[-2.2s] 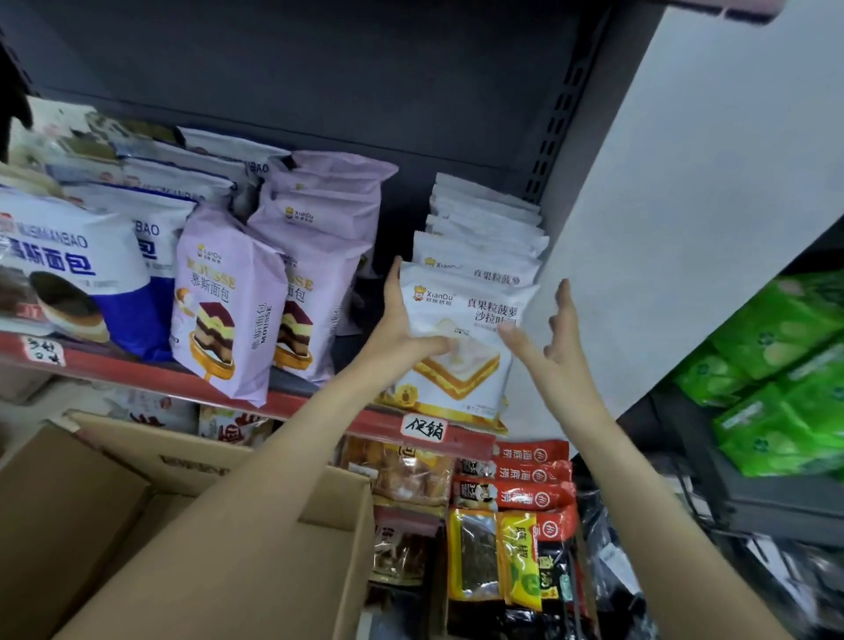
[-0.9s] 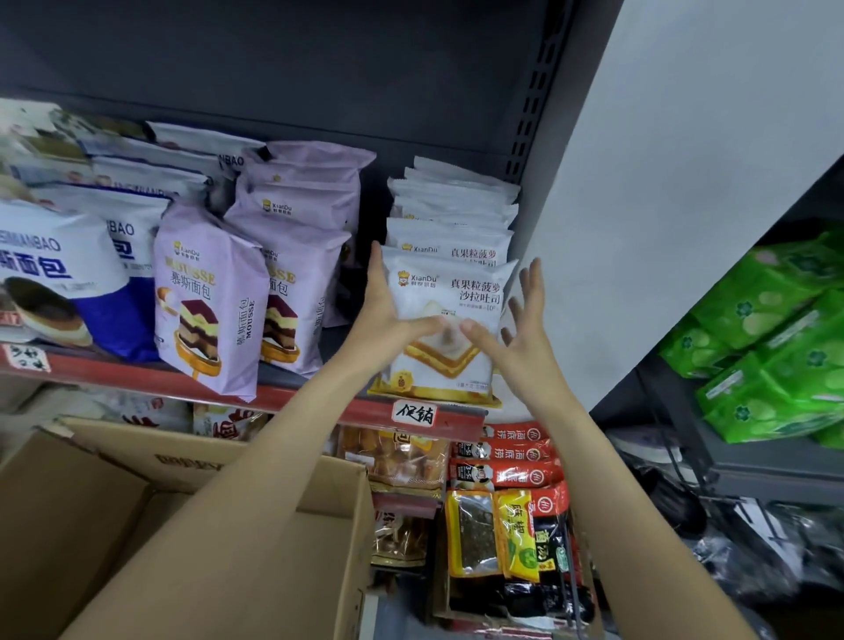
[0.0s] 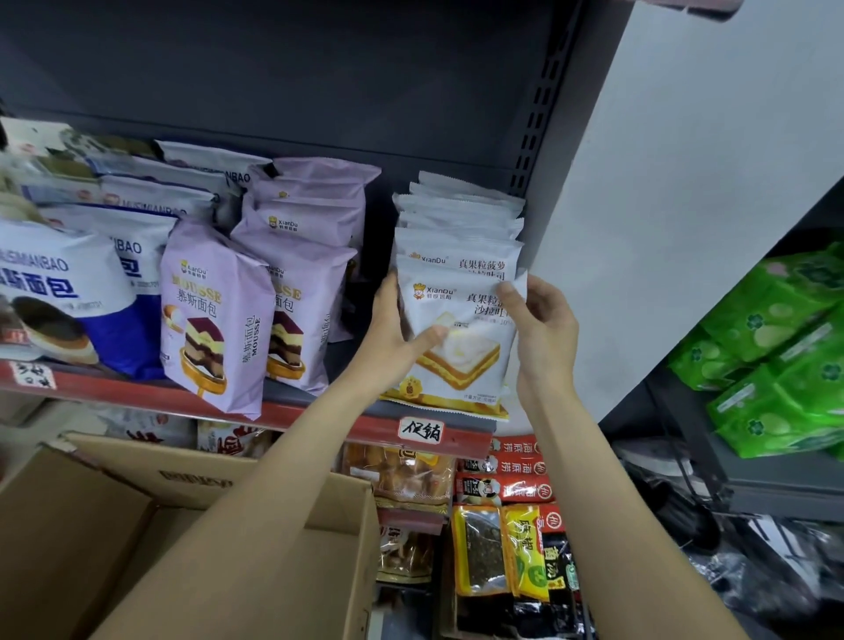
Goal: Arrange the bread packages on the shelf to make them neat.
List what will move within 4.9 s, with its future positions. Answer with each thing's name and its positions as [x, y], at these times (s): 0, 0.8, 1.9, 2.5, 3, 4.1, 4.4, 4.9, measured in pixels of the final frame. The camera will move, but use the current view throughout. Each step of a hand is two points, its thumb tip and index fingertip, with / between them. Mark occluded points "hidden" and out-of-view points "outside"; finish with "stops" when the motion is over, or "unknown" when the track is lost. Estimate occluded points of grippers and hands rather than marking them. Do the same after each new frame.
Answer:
white and yellow toast packet: [455, 338] [458, 341] [450, 335] [459, 333] [463, 341] [419, 338] stops
purple mousse bread packet: [215, 323] [215, 323] [215, 323] [215, 323] [215, 323] [254, 308] [286, 318] [287, 316]
purple mousse bread packet: [301, 310] [301, 310] [301, 310] [301, 310] [301, 310] [301, 310] [306, 246] [296, 240]
left hand: [452, 325]/[414, 262] [457, 282]/[395, 240] [430, 255]/[393, 215] [436, 246]/[399, 211] [418, 249]/[390, 231] [263, 345]/[178, 255] [283, 360]/[245, 267] [282, 315]/[249, 244]
right hand: [501, 284]/[515, 279] [449, 352]/[512, 288] [503, 273]/[504, 245] [492, 261]/[534, 226] [512, 275]/[555, 242] [262, 318]/[325, 273] [281, 337]/[338, 265] [270, 296]/[338, 241]

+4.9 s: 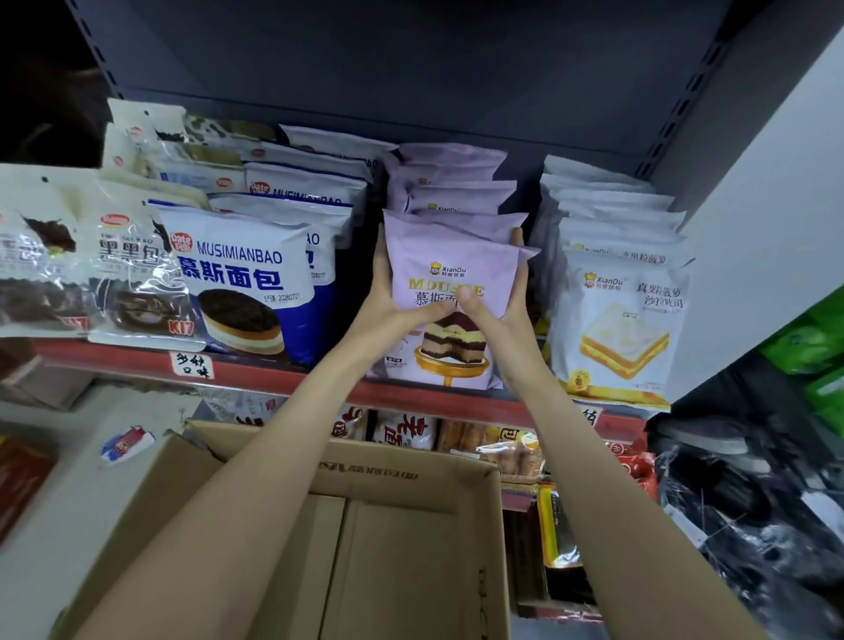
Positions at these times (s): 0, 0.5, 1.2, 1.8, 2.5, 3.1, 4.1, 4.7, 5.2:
purple mousse bread packet: [451, 306] [461, 310] [465, 322] [462, 321] [459, 325] [463, 324] [477, 311] stops
purple mousse bread packet: [475, 231] [483, 237] [495, 233] [492, 235] [493, 237] [496, 235] [506, 237] stops
purple mousse bread packet: [452, 157] [452, 157] [442, 155] [446, 157] [455, 155] [484, 159] stops
left hand: [459, 306]/[400, 233] [472, 310]/[413, 239] [471, 309]/[468, 203] [470, 309]/[461, 206] [472, 310]/[458, 210] [474, 308]/[465, 206] [477, 305]/[455, 237] [441, 324]/[417, 252] [218, 322]/[134, 240]
right hand: [456, 288]/[508, 231] [469, 297]/[519, 244] [481, 176]/[464, 160] [514, 182]/[467, 174] [484, 163]/[452, 155] [516, 151]/[492, 133] [517, 315]/[549, 225] [524, 305]/[532, 248] [247, 331]/[329, 219]

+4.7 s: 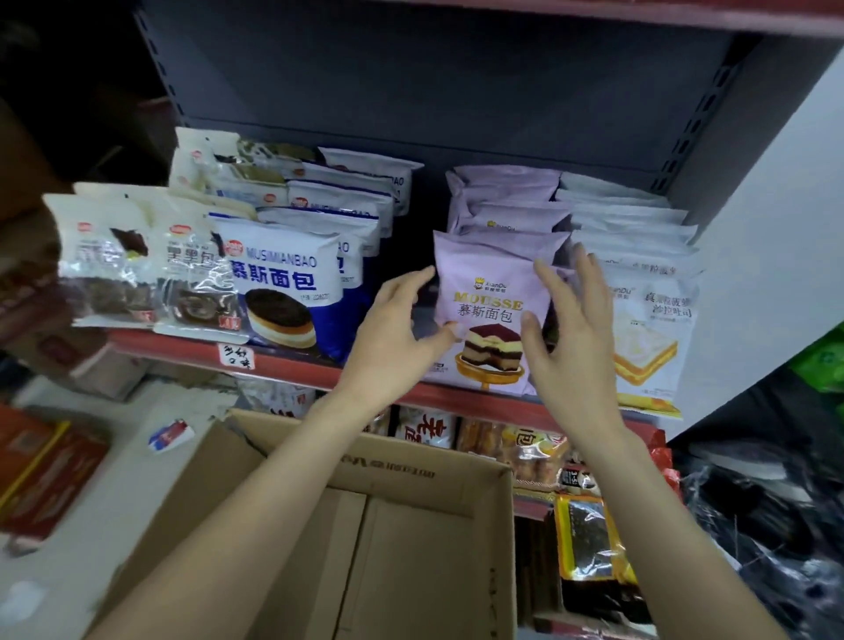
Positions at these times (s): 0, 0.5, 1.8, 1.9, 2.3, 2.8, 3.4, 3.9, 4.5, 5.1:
blue and white mousse bread packet: [281, 288] [281, 288] [334, 292] [334, 291] [328, 291] [326, 293] [359, 305] [354, 299] stops
blue and white mousse bread packet: [336, 235] [336, 235] [357, 227] [357, 227] [354, 228] [368, 229] [393, 236] stops
blue and white mousse bread packet: [343, 178] [343, 178] [343, 178] [343, 178] [343, 178] [343, 178] [343, 178] [343, 178] [366, 183] [375, 180]
blue and white mousse bread packet: [372, 168] [372, 168] [372, 168] [372, 168] [372, 168] [372, 168] [372, 168] [358, 163] [347, 164] [358, 165]
left hand: [452, 324]/[432, 259] [259, 317]/[195, 246] [326, 281]/[296, 230] [328, 281]/[297, 231] [327, 281]/[286, 226] [319, 309]/[332, 193] [348, 311]/[369, 229] [344, 303]/[368, 225] [345, 311]/[365, 228] [346, 309]/[367, 227]
right hand: [528, 307]/[536, 256] [283, 324]/[356, 229] [347, 291]/[392, 247] [352, 290]/[392, 250] [368, 296]/[404, 239] [355, 211]/[340, 185] [384, 219]/[351, 195] [387, 164]/[377, 158] [408, 194]/[371, 178] [400, 173]/[364, 161]

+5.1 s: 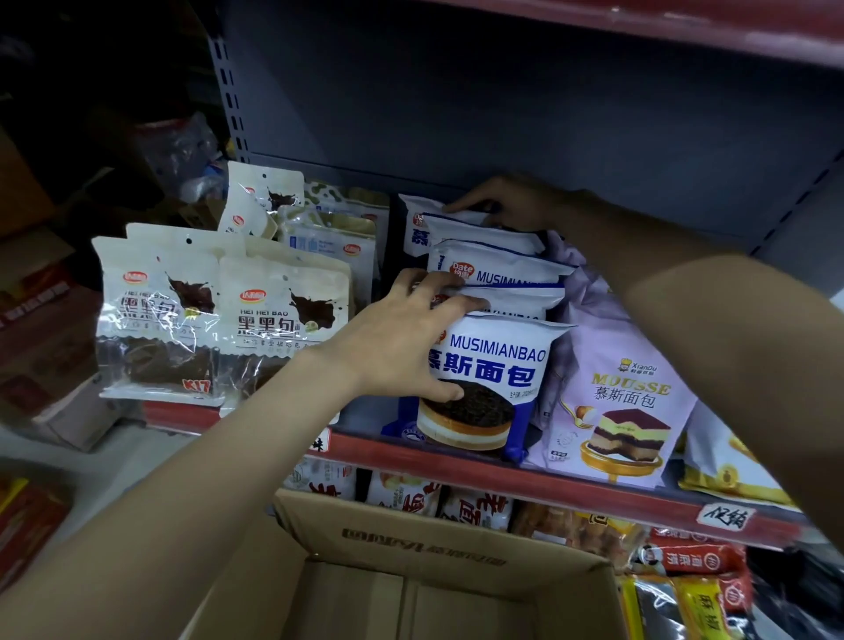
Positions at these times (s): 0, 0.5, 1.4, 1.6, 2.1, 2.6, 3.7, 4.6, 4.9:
blue and white mousse bread packet: [512, 301] [511, 300] [495, 294] [495, 294] [494, 291] [499, 291] [486, 293] stops
blue and white mousse bread packet: [442, 214] [487, 217] [484, 216] [494, 218] [494, 218] [494, 218] [494, 218] hidden hidden
cream chocolate bread pouch: [280, 323] [280, 323] [280, 323] [280, 323] [280, 323] [280, 323] [280, 323] [266, 338] [290, 341]
left hand: [465, 388]/[488, 292] [463, 389]/[488, 293] [483, 376]/[420, 244] [461, 389]/[398, 294] [456, 388]/[423, 301] [462, 390]/[426, 302] outside [255, 315]/[253, 242] [282, 304]/[272, 255]
right hand: [486, 225]/[446, 210] [523, 212]/[495, 201] [539, 246]/[519, 224] [637, 316]/[622, 278] [485, 399]/[550, 340] [494, 401]/[556, 347] [280, 560]/[278, 505] [341, 221]/[349, 204] [377, 192]/[371, 201]

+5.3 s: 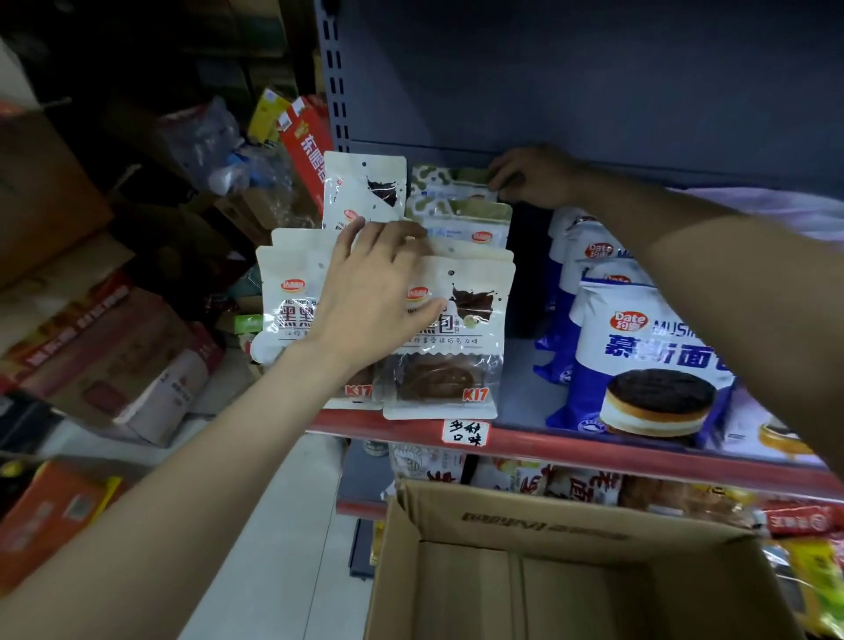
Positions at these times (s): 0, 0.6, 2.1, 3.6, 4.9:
cream chocolate bread pouch: [448, 337] [450, 335] [494, 351] [505, 352] [505, 353]
cream chocolate bread pouch: [472, 249] [472, 249] [516, 265] [498, 267] [498, 267]
green-topped white bread pouch: [462, 223] [462, 223] [462, 223] [513, 224] [492, 228]
green-topped white bread pouch: [452, 182] [496, 192] [507, 184] stops
left hand: [440, 297]/[417, 253] [439, 294]/[429, 252] [485, 306]/[481, 286] [481, 376]/[443, 260] [499, 377]/[456, 274]
right hand: [503, 192]/[492, 188] [509, 175]/[501, 171] [548, 237]/[544, 233] [524, 196]/[509, 182] [550, 187]/[532, 176]

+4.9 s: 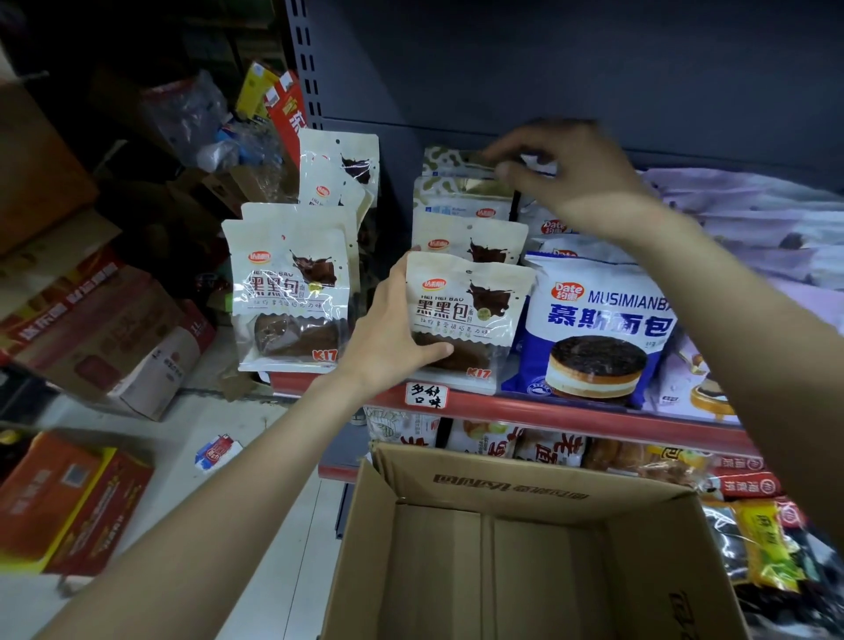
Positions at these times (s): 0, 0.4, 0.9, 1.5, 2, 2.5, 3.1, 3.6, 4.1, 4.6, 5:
cream chocolate bread pouch: [290, 296] [290, 296] [290, 296] [311, 301] [332, 304] [323, 303] [329, 304] [346, 304] [347, 303] [359, 310] [360, 312]
cream chocolate bread pouch: [298, 212] [298, 212] [298, 212] [298, 212] [298, 212] [298, 212] [298, 212] [298, 212] [298, 212] [341, 220] [342, 223]
cream chocolate bread pouch: [332, 190] [332, 190] [332, 190] [313, 189] [326, 188] [330, 186] [330, 186] [348, 186] [339, 183] stops
cream chocolate bread pouch: [340, 156] [340, 156] [340, 156] [340, 156] [340, 156] [330, 154] [367, 158] [341, 146] stops
left hand: [456, 344]/[417, 248] [452, 349]/[413, 263] [382, 328]/[375, 276] [278, 316]/[236, 219] [304, 323]/[271, 236] [323, 283]/[263, 193] [328, 283]/[267, 196] [344, 286]/[285, 200] [343, 299]/[297, 225] [350, 336]/[314, 265] [349, 344]/[302, 259]
right hand: [497, 165]/[483, 154] [493, 267]/[479, 251] [457, 244]/[443, 224] [344, 192]/[361, 172] [373, 182]/[368, 176] [373, 147]/[371, 126] [412, 159]/[424, 159] [374, 189]/[379, 177] [345, 178]/[353, 176] [378, 217]/[377, 199] [371, 219]/[368, 198]

